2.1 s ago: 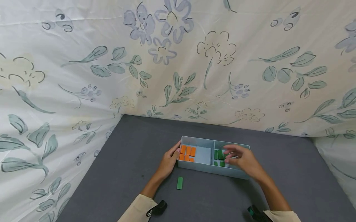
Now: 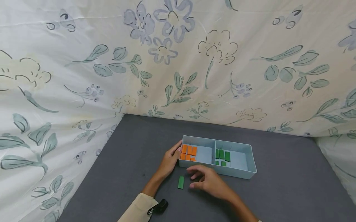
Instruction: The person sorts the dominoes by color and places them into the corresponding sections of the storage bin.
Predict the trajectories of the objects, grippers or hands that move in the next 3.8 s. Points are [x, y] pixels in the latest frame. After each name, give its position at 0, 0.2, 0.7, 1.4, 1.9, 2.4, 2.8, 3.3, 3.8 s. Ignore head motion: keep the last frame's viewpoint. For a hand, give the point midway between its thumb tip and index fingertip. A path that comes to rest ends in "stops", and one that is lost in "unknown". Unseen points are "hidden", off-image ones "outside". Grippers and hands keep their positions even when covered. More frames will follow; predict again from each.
green domino: [181, 183] [181, 183] [181, 183] [181, 183] [182, 183] [187, 182] [193, 183] [204, 180] [215, 174]
right hand: [189, 178] [187, 180] [182, 181] [179, 184] [180, 181] [185, 180] [192, 181] [203, 178] [216, 172]

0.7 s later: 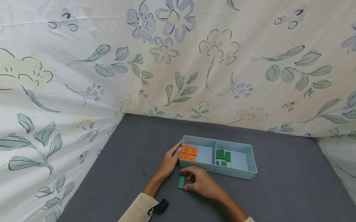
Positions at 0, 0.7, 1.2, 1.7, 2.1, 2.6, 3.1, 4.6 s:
green domino: [181, 182] [181, 183] [183, 183] [187, 182] [193, 182] [204, 180] [216, 174] [232, 158]
right hand: [182, 181] [179, 184] [181, 181] [186, 180] [193, 180] [203, 178] [216, 172] [235, 155]

